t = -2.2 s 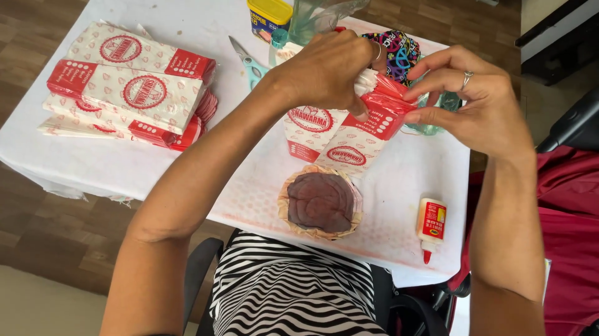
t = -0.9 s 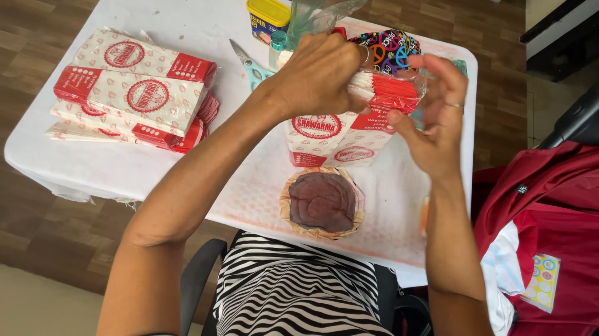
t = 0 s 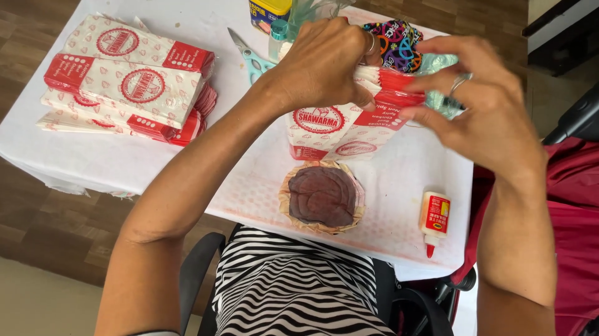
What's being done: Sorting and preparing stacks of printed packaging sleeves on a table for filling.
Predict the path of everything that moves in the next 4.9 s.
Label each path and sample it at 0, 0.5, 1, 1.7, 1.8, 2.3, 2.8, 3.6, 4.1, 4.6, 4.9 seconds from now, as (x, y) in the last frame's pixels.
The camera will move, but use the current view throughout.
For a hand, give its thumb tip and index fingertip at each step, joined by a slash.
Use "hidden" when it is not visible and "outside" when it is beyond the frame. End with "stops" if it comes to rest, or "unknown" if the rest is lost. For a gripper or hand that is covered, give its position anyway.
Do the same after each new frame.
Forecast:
plastic-wrapped stack of red and white shawarma sleeves: (346, 116) (351, 113) (359, 107) (355, 100) (357, 99) (364, 102) (359, 90) (343, 120) (349, 117) (342, 120) (328, 133)
left hand: (367, 111)/(367, 63) (370, 99)/(369, 61) (371, 98)/(374, 60) (373, 81)/(365, 42) (375, 82)/(365, 41) (381, 87)/(383, 46) (362, 73)/(357, 21) (295, 96)/(291, 99) (298, 108)/(294, 91) (297, 106)/(287, 99) (293, 109)/(273, 100)
right hand: (405, 109)/(419, 87) (418, 85)/(434, 86) (429, 77)/(450, 74) (436, 64)/(484, 18) (423, 90)/(488, 53) (411, 79)/(437, 51) (437, 98)/(530, 60) (374, 135)/(393, 117) (372, 136)/(396, 116) (361, 140)/(392, 113) (357, 143)/(393, 122)

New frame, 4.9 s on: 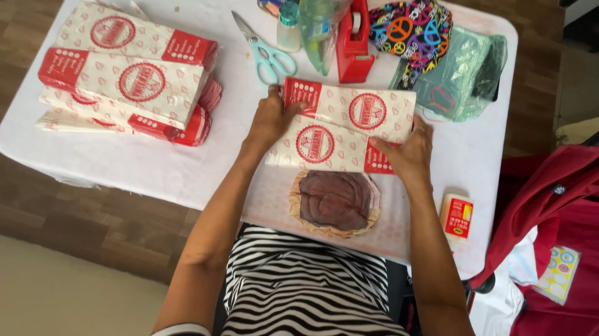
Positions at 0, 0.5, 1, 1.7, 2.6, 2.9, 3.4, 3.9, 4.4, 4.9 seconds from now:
plastic-wrapped stack of red and white shawarma sleeves: (342, 126) (341, 118) (332, 123) (335, 125) (368, 95) (348, 103) (352, 99) (345, 101) (344, 102) (350, 101)
left hand: (304, 100)/(281, 89) (326, 129)/(333, 103) (297, 85)/(289, 60) (275, 87)/(302, 89) (356, 91)/(357, 33) (354, 88)/(355, 24) (358, 84)/(352, 30) (357, 86)/(352, 33) (353, 69)/(354, 43) (364, 78)/(360, 40)
right hand: (373, 138)/(414, 114) (359, 143)/(355, 118) (353, 153)/(360, 116) (310, 128)/(293, 116) (412, 100)/(500, 6) (348, 116)/(373, 22) (379, 85)/(418, 56) (368, 80)/(384, 59) (365, 61)/(373, 49) (357, 80)/(398, 12)

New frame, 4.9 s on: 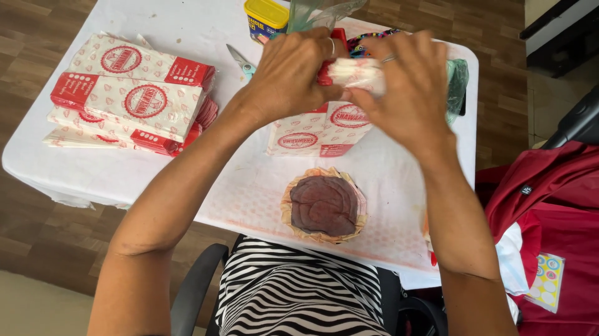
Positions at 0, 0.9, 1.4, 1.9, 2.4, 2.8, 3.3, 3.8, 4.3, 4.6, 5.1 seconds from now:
plastic-wrapped stack of red and white shawarma sleeves: (335, 110) (332, 105) (328, 106) (328, 111) (329, 104) (327, 109) (326, 109) (327, 110) (327, 113) (323, 113) (316, 116)
left hand: (346, 92)/(341, 61) (339, 69)/(328, 46) (333, 65)/(327, 40) (331, 61)/(331, 46) (331, 113)/(338, 41) (310, 93)/(332, 58) (313, 103)/(316, 69) (318, 102)/(321, 55) (337, 98)/(338, 61) (334, 99)/(337, 43) (325, 94)/(318, 51)
right hand: (340, 92)/(369, 38) (377, 97)/(404, 42) (381, 80)/(389, 72) (346, 75)/(361, 75) (402, 117)/(410, 38) (351, 122)/(385, 90) (373, 121)/(386, 75) (390, 93)/(406, 53) (400, 93)/(418, 85) (364, 101)/(368, 57) (312, 105)/(326, 55)

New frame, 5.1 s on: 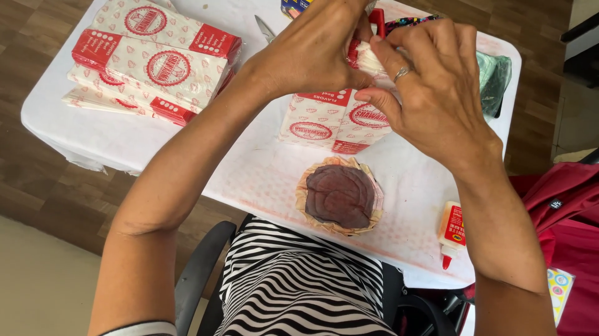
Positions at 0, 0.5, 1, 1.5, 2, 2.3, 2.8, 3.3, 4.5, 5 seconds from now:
plastic-wrapped stack of red and white shawarma sleeves: (350, 105) (353, 104) (358, 102) (369, 90) (417, 94) (388, 159) (423, 138) (435, 106) (378, 101) (360, 99)
left hand: (362, 81)/(363, 31) (373, 90)/(389, 16) (374, 83)/(377, 48) unknown
right hand: (349, 92)/(373, 37) (396, 92)/(403, 62) (459, 87)/(471, 84) (461, 40)/(472, 43) unknown

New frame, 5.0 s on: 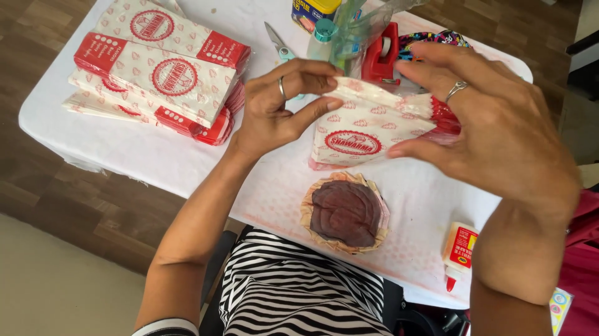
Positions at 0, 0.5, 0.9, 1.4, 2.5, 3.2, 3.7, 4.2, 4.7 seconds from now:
plastic-wrapped stack of red and white shawarma sleeves: (374, 126) (396, 128) (371, 153) (364, 151) (326, 127) (283, 140) (297, 128) (294, 128) (311, 127)
piece of clear tape: hidden hidden hidden (386, 77) (420, 30) hidden hidden (280, 81) hidden
left hand: (340, 102)/(330, 92) (333, 134)/(322, 123) (292, 161)/(283, 159) (284, 161)/(277, 158) (274, 121)/(267, 116) (261, 107)/(247, 103) (276, 114)/(260, 94) (262, 113)/(257, 103) (260, 117)/(265, 98)
right hand: (390, 152)/(404, 65) (429, 59)/(452, 22) (414, 82)/(410, 83) (389, 72)/(391, 75) (434, 34)/(432, 37) (287, 75)/(280, 79) (291, 77)/(309, 64) (291, 65)/(275, 69) (285, 94)/(281, 80)

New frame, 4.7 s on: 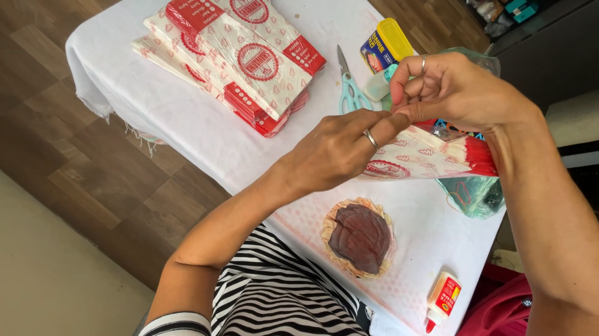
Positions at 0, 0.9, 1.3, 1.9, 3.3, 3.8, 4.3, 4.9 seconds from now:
plastic-wrapped stack of red and white shawarma sleeves: (419, 154) (423, 161) (431, 160) (428, 156) (435, 157) (424, 158) (412, 149) (418, 152)
left hand: (377, 130)/(403, 117) (433, 143)/(432, 122) (445, 136)/(450, 121) (436, 129)/(444, 115) (437, 131)/(440, 114) (424, 159)/(485, 113) (419, 133)/(434, 117) (423, 149)/(439, 121)
right hand: (397, 118)/(394, 104) (451, 163)/(471, 137) (465, 149)/(482, 131) (468, 143)/(490, 126) (514, 180)/(525, 174) (516, 166)/(541, 177) (439, 169)/(482, 152) (503, 176)/(507, 147)

